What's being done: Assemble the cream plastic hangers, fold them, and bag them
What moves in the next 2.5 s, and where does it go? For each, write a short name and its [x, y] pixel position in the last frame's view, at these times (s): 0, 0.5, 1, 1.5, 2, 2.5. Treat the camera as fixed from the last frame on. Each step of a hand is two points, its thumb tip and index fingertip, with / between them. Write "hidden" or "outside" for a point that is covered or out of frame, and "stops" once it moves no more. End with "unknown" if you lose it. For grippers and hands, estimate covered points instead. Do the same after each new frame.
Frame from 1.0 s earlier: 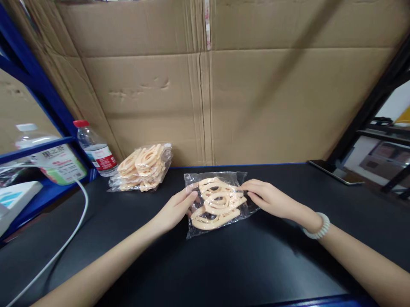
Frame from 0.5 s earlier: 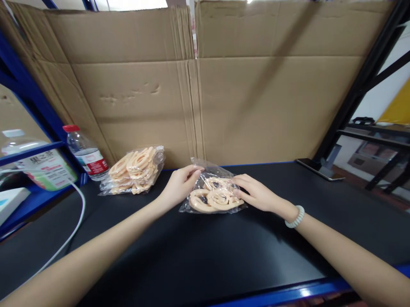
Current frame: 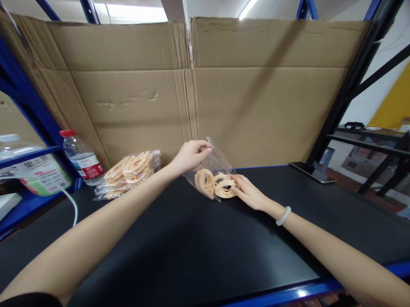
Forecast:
clear plastic bag: [210, 169] [195, 148] [131, 155] [126, 168] [126, 164] [118, 164]
cream folding hanger: hidden [229, 203] [229, 207] [227, 208] [224, 207] [219, 198]
cream folding hanger: [204, 182] [204, 178] [180, 188] stops
cream folding hanger: hidden [219, 178] [209, 179] stops
left hand: [211, 151]/[213, 152] [190, 128]/[194, 128] [107, 136]/[107, 141] [144, 159]/[144, 155] [154, 160]/[156, 146] [150, 198]/[165, 193]
right hand: [232, 187]/[227, 177] [233, 185]/[229, 179] [231, 189]/[227, 185] [224, 207]/[219, 187] [219, 213]/[214, 192] [214, 201]/[215, 184]

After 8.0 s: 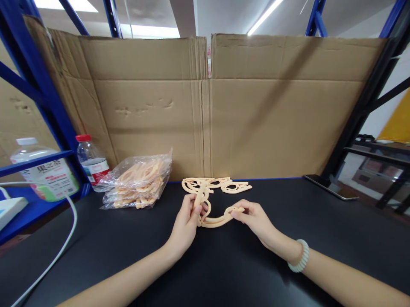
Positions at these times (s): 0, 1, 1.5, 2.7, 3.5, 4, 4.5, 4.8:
cream folding hanger: [210, 211] [211, 236] [212, 247] [205, 223] [216, 220] [211, 221] [215, 218] [215, 218]
small cream hanger extension: hidden hidden hidden [241, 214] [234, 208] stops
left hand: [203, 203]/[202, 202] [224, 231]/[226, 225] [226, 230]/[226, 242] [208, 202]/[212, 196] [216, 207]/[220, 207] [211, 219]/[212, 215] [214, 211]/[214, 214] [217, 212]/[216, 222]
right hand: [230, 211]/[230, 214] [229, 221]/[229, 222] [233, 223]/[228, 234] [243, 214]/[240, 197] [222, 245]/[223, 239] [228, 235]/[226, 235] [244, 230]/[232, 234] [230, 232]/[230, 237]

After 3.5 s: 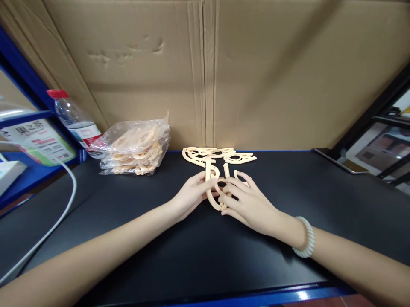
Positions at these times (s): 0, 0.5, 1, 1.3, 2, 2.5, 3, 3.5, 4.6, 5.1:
cream folding hanger: [216, 188] [211, 188] [215, 186] [215, 186] [214, 187] [205, 183] [204, 179] [203, 179] [209, 190] [215, 189]
curved cream hanger arm: hidden hidden hidden hidden hidden [258, 173] [232, 184] [238, 178] [234, 174] [234, 174]
left hand: [217, 175]/[220, 176] [211, 187]/[211, 183] [214, 179]/[214, 182] [217, 180]/[216, 190] [217, 180]/[212, 190] [208, 174]/[206, 183] [206, 172]/[204, 182] [207, 172]/[205, 181] [215, 179]/[215, 177] [218, 187]/[220, 175]
right hand: [221, 210]/[222, 204] [227, 201]/[225, 202] [244, 197]/[232, 200] [230, 199]/[230, 203] [233, 197]/[231, 207] [245, 179]/[242, 187] [237, 198]/[234, 204] [246, 193]/[237, 184] [233, 202]/[221, 200] [233, 195]/[220, 181]

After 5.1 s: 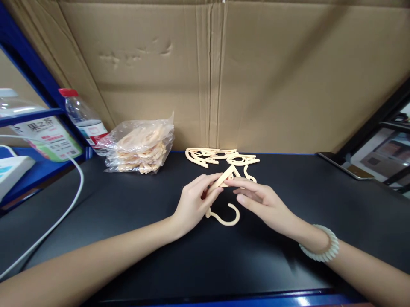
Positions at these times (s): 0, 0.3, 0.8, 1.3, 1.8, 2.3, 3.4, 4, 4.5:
cream folding hanger: [218, 189] [218, 185] [217, 188] [216, 197] [200, 206] [200, 193] [212, 197] [215, 191] [210, 196]
small cream hanger extension: hidden hidden hidden hidden [255, 177] [248, 177] [244, 171] stops
left hand: [220, 188]/[223, 176] [216, 184]/[219, 176] [218, 189]/[223, 181] [221, 197]/[221, 199] [215, 186]/[213, 197] [205, 170]/[204, 180] [205, 175]/[204, 171] [227, 204]/[228, 204] [223, 206]/[222, 214]
right hand: [236, 196]/[224, 182] [243, 185]/[237, 176] [235, 189]/[231, 192] [230, 196]/[231, 206] [255, 173]/[250, 178] [253, 177]/[244, 180] [229, 212]/[228, 210] [233, 204]/[238, 209] [231, 211]/[236, 215]

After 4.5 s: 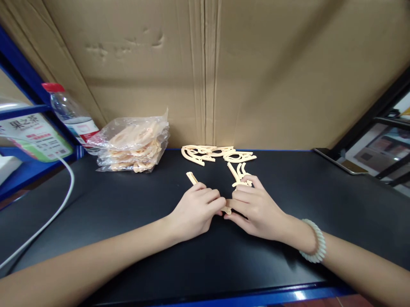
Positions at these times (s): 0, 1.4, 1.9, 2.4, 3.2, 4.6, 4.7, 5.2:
cream folding hanger: [206, 194] [208, 182] [208, 190] [214, 179] [211, 176] stops
left hand: [220, 204]/[218, 212] [208, 189]/[218, 198] [213, 196]/[215, 200] [219, 205]/[221, 196] [211, 192]/[215, 190] stops
right hand: [227, 209]/[232, 213] [229, 192]/[222, 186] [229, 201]/[221, 198] [235, 192]/[226, 185] [250, 183]/[247, 185] [237, 192]/[231, 193] [238, 191]/[231, 191] [249, 190]/[243, 183]

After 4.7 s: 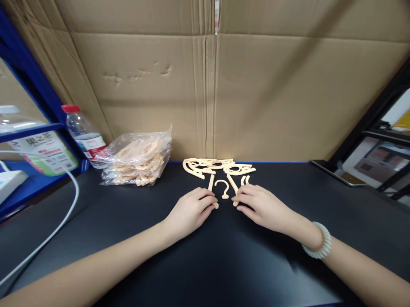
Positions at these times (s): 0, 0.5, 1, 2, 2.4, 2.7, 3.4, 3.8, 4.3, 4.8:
cream folding hanger: [196, 168] [196, 168] [196, 168] [189, 177] [208, 173] [229, 199] [218, 193] [228, 208] [217, 223] [210, 243]
left hand: [214, 205]/[219, 204] [213, 205]/[218, 204] [205, 193]/[210, 188] [188, 183]/[185, 184] [198, 181]/[196, 184] [222, 211]/[223, 206] [199, 183]/[200, 171] [227, 216]/[238, 204] [228, 214]/[233, 211] [232, 220]/[230, 235]
right hand: [239, 204]/[233, 204] [251, 203]/[245, 196] [247, 195]/[242, 190] [245, 198]/[239, 199] [241, 192]/[236, 184] [235, 203]/[240, 209] [245, 185]/[247, 190] [241, 195]/[247, 193] [236, 203]/[238, 204] [233, 216]/[232, 227]

